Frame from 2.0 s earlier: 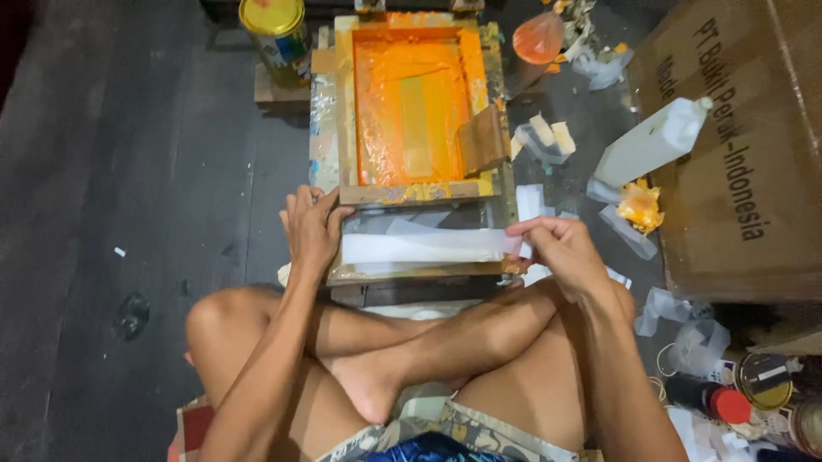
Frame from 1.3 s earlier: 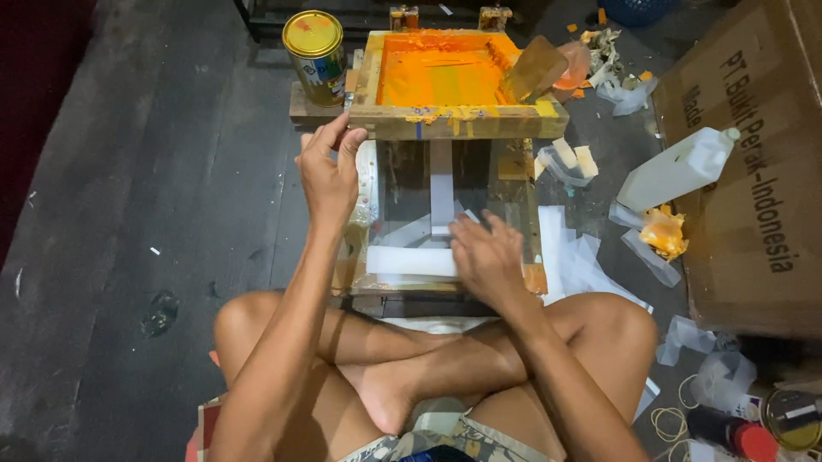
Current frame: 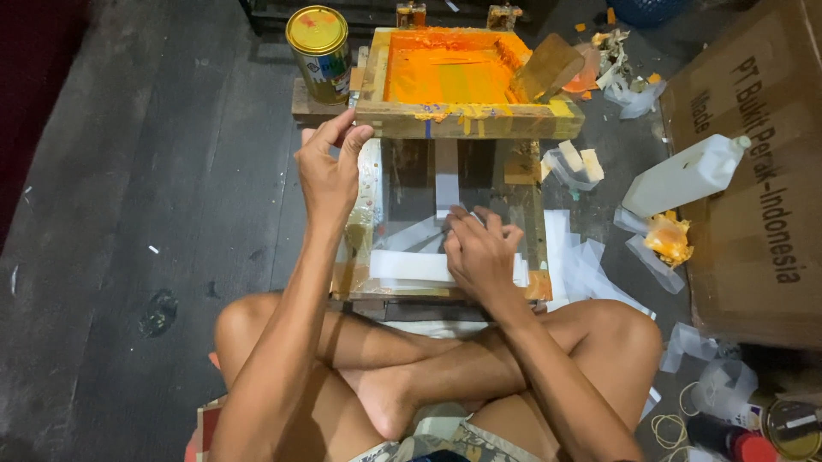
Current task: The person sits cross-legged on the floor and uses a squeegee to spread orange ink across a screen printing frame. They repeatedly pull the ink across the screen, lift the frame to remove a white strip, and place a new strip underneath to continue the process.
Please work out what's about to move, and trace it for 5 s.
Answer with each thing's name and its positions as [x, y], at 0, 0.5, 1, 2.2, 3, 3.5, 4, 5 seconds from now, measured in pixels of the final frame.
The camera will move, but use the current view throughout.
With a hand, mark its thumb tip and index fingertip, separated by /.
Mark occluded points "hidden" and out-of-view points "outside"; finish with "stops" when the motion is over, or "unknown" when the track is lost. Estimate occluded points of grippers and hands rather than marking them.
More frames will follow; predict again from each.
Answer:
wooden screen printing frame with orange ink: [457, 78] [450, 125] [446, 132] [449, 123] stops
wooden squeegee: [548, 68] [548, 68] [548, 68] [449, 75] [450, 179] [452, 179] [449, 85] [454, 190]
left hand: [368, 127]/[359, 113] [377, 215]/[368, 195] [378, 223]/[372, 204] [431, 108]/[428, 78] [421, 196]/[427, 186] [424, 192]/[424, 195] [422, 106]/[429, 99] [421, 204]/[426, 195]
right hand: [455, 232]/[448, 222] [471, 251]/[460, 237] [471, 242]/[457, 230] [462, 98]/[450, 89] [467, 191]/[456, 185] [465, 197]/[458, 190] [465, 107]/[455, 98] [460, 201]/[459, 189]

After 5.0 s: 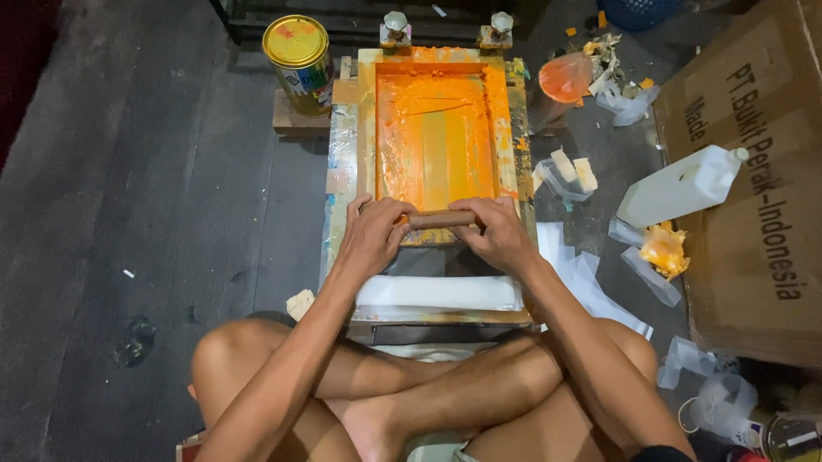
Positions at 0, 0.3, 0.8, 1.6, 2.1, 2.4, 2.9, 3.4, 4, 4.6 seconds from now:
wooden squeegee: [441, 219] [438, 186] [437, 122] [440, 220] [431, 137] [432, 119] [440, 201] [436, 199] [434, 130] [440, 216]
left hand: [409, 225]/[414, 216] [408, 191]/[415, 183] [408, 126]/[413, 123] [409, 227]/[413, 219] [398, 143]/[408, 137] [401, 127]/[407, 120] [407, 209]/[413, 202] [404, 206]/[410, 197] [404, 135]/[410, 131] [408, 222]/[413, 217]
right hand: [449, 223]/[448, 211] [453, 182]/[441, 178] [457, 130]/[448, 119] [456, 222]/[452, 212] [450, 142]/[441, 136] [449, 126]/[444, 119] [458, 205]/[452, 199] [453, 205]/[451, 196] [456, 135]/[447, 129] [459, 223]/[455, 211]

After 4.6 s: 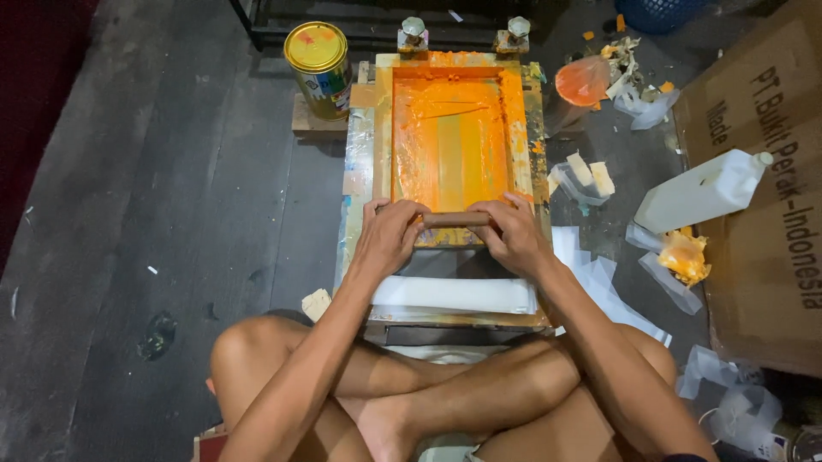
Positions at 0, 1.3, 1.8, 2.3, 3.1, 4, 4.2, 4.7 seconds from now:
wooden screen printing frame with orange ink: [450, 146] [450, 146] [450, 146] [450, 146] [450, 146] [450, 146] [450, 149] [455, 129]
wooden squeegee: [455, 219] [453, 209] [455, 209] [449, 129] [454, 215] [521, 186] stops
left hand: [422, 225]/[428, 220] [422, 213]/[427, 209] [423, 216]/[426, 212] [417, 129]/[425, 122] [423, 225]/[427, 220] [415, 253]/[374, 190] [412, 254]/[378, 192] [409, 221]/[369, 172]
right hand: [473, 226]/[469, 214] [474, 212]/[467, 203] [472, 214]/[467, 206] [475, 128]/[464, 122] [466, 222]/[469, 197] [512, 201]/[537, 204] [516, 205]/[553, 195] [550, 235]/[528, 239]

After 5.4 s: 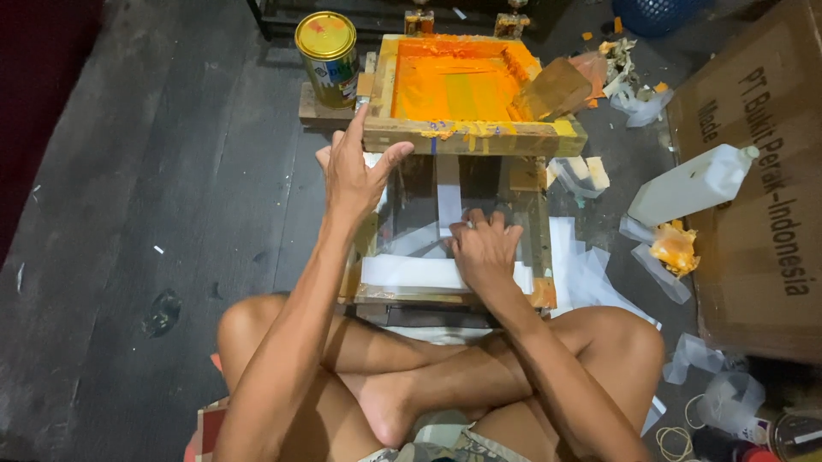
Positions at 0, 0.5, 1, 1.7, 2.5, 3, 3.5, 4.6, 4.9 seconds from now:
wooden screen printing frame with orange ink: [462, 90] [460, 104] [454, 137] stops
translucent white strip: [448, 189] [426, 220] [470, 239] [320, 205] [266, 185] [279, 200] [276, 200] [273, 213] [273, 213]
left hand: [410, 146]/[363, 108] [408, 173]/[366, 129] [412, 236]/[380, 187] [270, 207]/[319, 227] [264, 207]/[271, 211] [279, 233]/[281, 228] [276, 234]/[276, 231] [421, 271]/[420, 257] [421, 273]/[421, 261]
right hand: [454, 240]/[455, 237] [463, 249]/[466, 255] [532, 218]/[520, 206] [341, 213]/[335, 207] [279, 210]/[280, 212] [291, 226]/[291, 225] [289, 230]/[288, 227] [438, 268]/[438, 256] [434, 273]/[438, 260]

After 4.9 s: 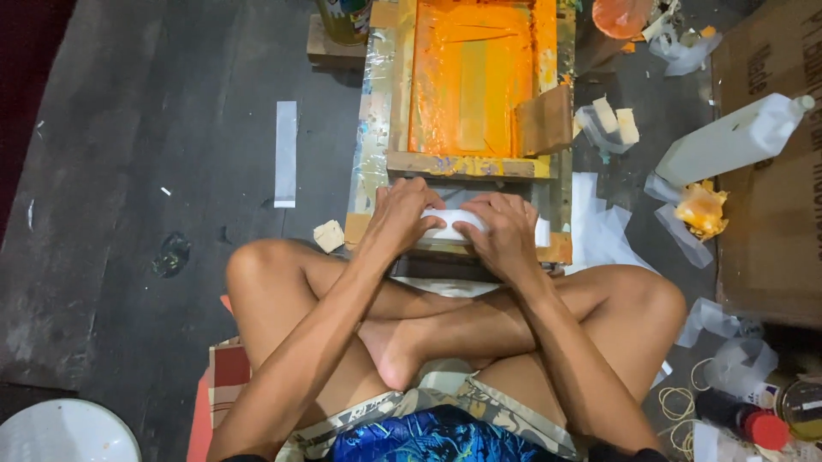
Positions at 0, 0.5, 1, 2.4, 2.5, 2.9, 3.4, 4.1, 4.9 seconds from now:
wooden screen printing frame with orange ink: [474, 77] [474, 77] [474, 77] [492, 9] [491, 1] [491, 4] [494, 6] [477, 48] [474, 77]
translucent white strip: hidden [456, 224] [477, 214] [501, 135] [498, 133] [476, 117] [469, 112] [482, 159] [482, 159]
left hand: [440, 225]/[440, 212] [443, 212]/[439, 214] [441, 187]/[440, 191] [404, 69]/[376, 38] [402, 55]/[375, 24] [402, 61]/[374, 31] [403, 64]/[377, 31] [406, 128]/[385, 106] [404, 174]/[388, 154]
right hand: [455, 224]/[460, 211] [457, 222]/[462, 207] [523, 204]/[520, 194] [517, 176]/[525, 156] [509, 183]/[506, 193] [465, 185]/[464, 165] [466, 184]/[465, 161] [492, 207]/[488, 191] [493, 202]/[486, 185]

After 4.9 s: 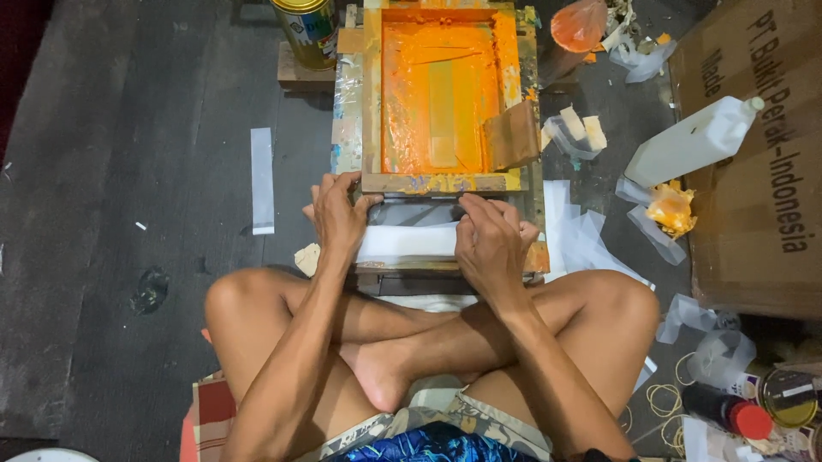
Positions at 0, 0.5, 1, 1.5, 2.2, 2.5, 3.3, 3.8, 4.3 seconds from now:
wooden squeegee: [511, 136] [511, 136] [511, 136] [511, 136] [511, 136] [511, 136] [511, 136] [498, 116] [440, 38]
left hand: [379, 196]/[362, 177] [412, 215]/[378, 134] [403, 192]/[360, 126] [405, 195]/[364, 127] [411, 213]/[369, 137] [411, 275]/[416, 230] [424, 218]/[413, 184] [399, 114]/[368, 91] [420, 67]/[419, 41]
right hand: [466, 219]/[459, 203] [471, 210]/[469, 204] [446, 223]/[448, 212] [450, 227]/[448, 211] [450, 238]/[450, 216] [470, 259]/[461, 226] [477, 222]/[489, 189] [490, 134]/[502, 121] [449, 59]/[445, 42]

